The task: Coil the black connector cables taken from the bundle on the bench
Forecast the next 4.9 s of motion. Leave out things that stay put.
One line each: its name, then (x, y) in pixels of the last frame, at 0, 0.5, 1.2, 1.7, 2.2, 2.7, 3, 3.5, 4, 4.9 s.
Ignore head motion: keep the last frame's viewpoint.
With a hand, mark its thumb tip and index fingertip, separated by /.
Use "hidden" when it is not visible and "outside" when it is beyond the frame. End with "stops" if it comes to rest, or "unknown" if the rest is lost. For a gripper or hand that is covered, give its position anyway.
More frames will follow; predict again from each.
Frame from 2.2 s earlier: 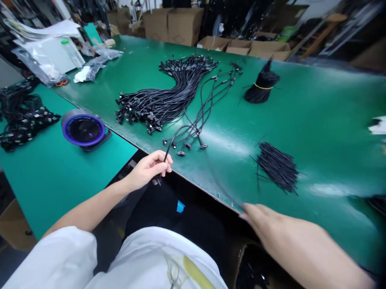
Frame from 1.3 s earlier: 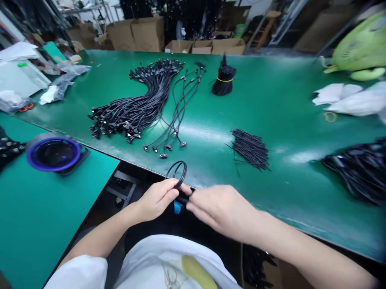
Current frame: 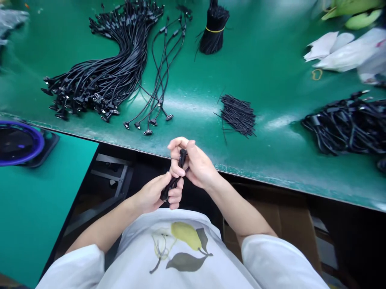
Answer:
black connector cable: (174, 177) (183, 186) (202, 138) (215, 134) (187, 145) (184, 155) (183, 161) (172, 145) (174, 163) (201, 145)
black twist tie: hidden hidden hidden (275, 102) (193, 148) hidden hidden hidden (175, 159) hidden
left hand: (175, 175)/(180, 190) (180, 186)/(178, 195) (202, 141)/(195, 153) (218, 132)/(212, 145) (185, 144)/(184, 148) (176, 165)/(186, 164) (179, 168)/(190, 167) (165, 141)/(184, 137) (169, 147)/(186, 162) unknown
right hand: (189, 141)/(171, 151) (183, 193)/(189, 190) (256, 119)/(245, 120) (277, 114)/(270, 117) (197, 148)/(192, 151) (186, 174)/(174, 169) (184, 177)/(176, 169) (178, 152)/(177, 157) (183, 160)/(185, 170) (213, 141)/(207, 138)

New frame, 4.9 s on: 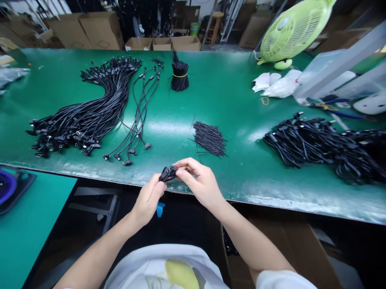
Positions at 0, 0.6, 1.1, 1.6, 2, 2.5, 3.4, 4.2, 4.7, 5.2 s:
black connector cable: (168, 174) (185, 176) (312, 124) hidden hidden hidden hidden hidden hidden hidden
black connector cable: hidden hidden hidden hidden hidden (133, 128) (117, 124) (139, 182) (146, 172) (154, 195)
right hand: (177, 170)/(174, 167) (187, 170)/(188, 163) (293, 131)/(288, 137) unknown

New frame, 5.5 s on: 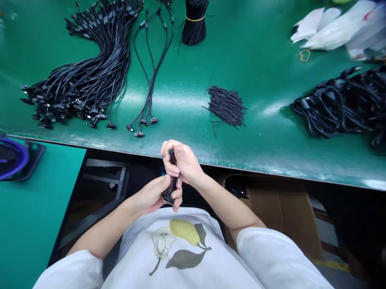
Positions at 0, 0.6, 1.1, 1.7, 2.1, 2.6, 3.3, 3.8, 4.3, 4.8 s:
black connector cable: (171, 178) hidden hidden (190, 150) (195, 139) (193, 151) (166, 137) (159, 161) (179, 158) (175, 155)
left hand: (170, 172)/(179, 187) (179, 172)/(175, 184) (191, 173)/(184, 184) (185, 149)/(186, 162) (192, 143)/(196, 142) (178, 159)/(187, 153) (161, 147)/(167, 134) (149, 150)/(174, 160) (170, 168)/(177, 150) (175, 156)/(177, 144)
right hand: (179, 142)/(168, 157) (184, 173)/(178, 169) (188, 177)/(194, 175) (245, 111)/(241, 114) (208, 135)/(205, 139) (180, 168)/(175, 165) (169, 148)/(172, 155) (167, 157)/(171, 163) (170, 163)/(178, 172) (180, 157)/(188, 156)

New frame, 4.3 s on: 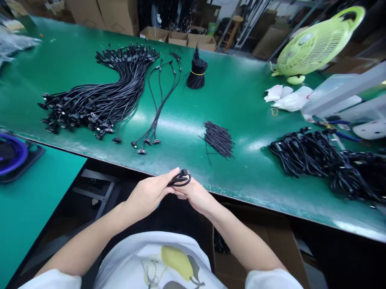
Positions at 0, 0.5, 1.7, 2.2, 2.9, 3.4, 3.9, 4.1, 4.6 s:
black connector cable: (179, 179) (175, 176) (324, 144) hidden hidden hidden hidden hidden hidden
black connector cable: hidden hidden hidden hidden (176, 106) (180, 88) (158, 106) (148, 105) (158, 166)
left hand: (170, 187)/(178, 171) (175, 176)/(178, 166) unknown
right hand: (171, 182)/(177, 192) (179, 178)/(185, 178) (309, 149)/(315, 155) (176, 124)/(172, 120) (172, 94)/(166, 97) (190, 76)/(183, 82) (198, 56)/(196, 58) (204, 56)/(204, 59) (168, 175)/(176, 173)

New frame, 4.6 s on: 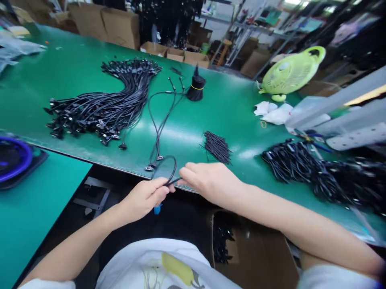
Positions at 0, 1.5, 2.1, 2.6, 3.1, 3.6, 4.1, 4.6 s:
black connector cable: (170, 172) (176, 180) (175, 190) (175, 191) hidden hidden hidden (194, 167)
left hand: (167, 188)/(171, 193) (169, 176)/(168, 190) (179, 197)/(172, 208) (179, 194)/(175, 209) (189, 201)/(182, 213) (196, 194)/(190, 204) (194, 191)/(185, 202) (194, 169)/(191, 179)
right hand: (180, 181)/(186, 179) (185, 168)/(181, 171) (186, 172)/(178, 179) (200, 176)/(189, 169) (193, 201)/(196, 205) (201, 196)/(197, 190) (196, 192)/(197, 194) (238, 151)/(235, 152)

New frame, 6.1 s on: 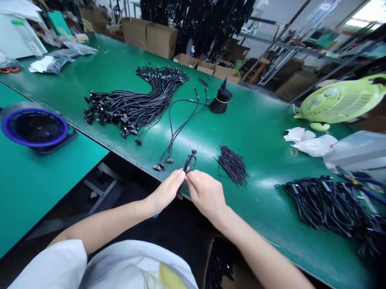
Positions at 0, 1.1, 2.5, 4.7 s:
black connector cable: (187, 169) (188, 181) (310, 202) hidden
black connector cable: (183, 127) (183, 127) (183, 127) (184, 177)
left hand: (184, 174)/(191, 167) (183, 196)/(186, 180) (193, 174)/(193, 163) (150, 183)/(155, 194)
right hand: (188, 179)/(188, 187) (189, 188)/(186, 195) (313, 192)/(299, 192) (190, 166)/(198, 158)

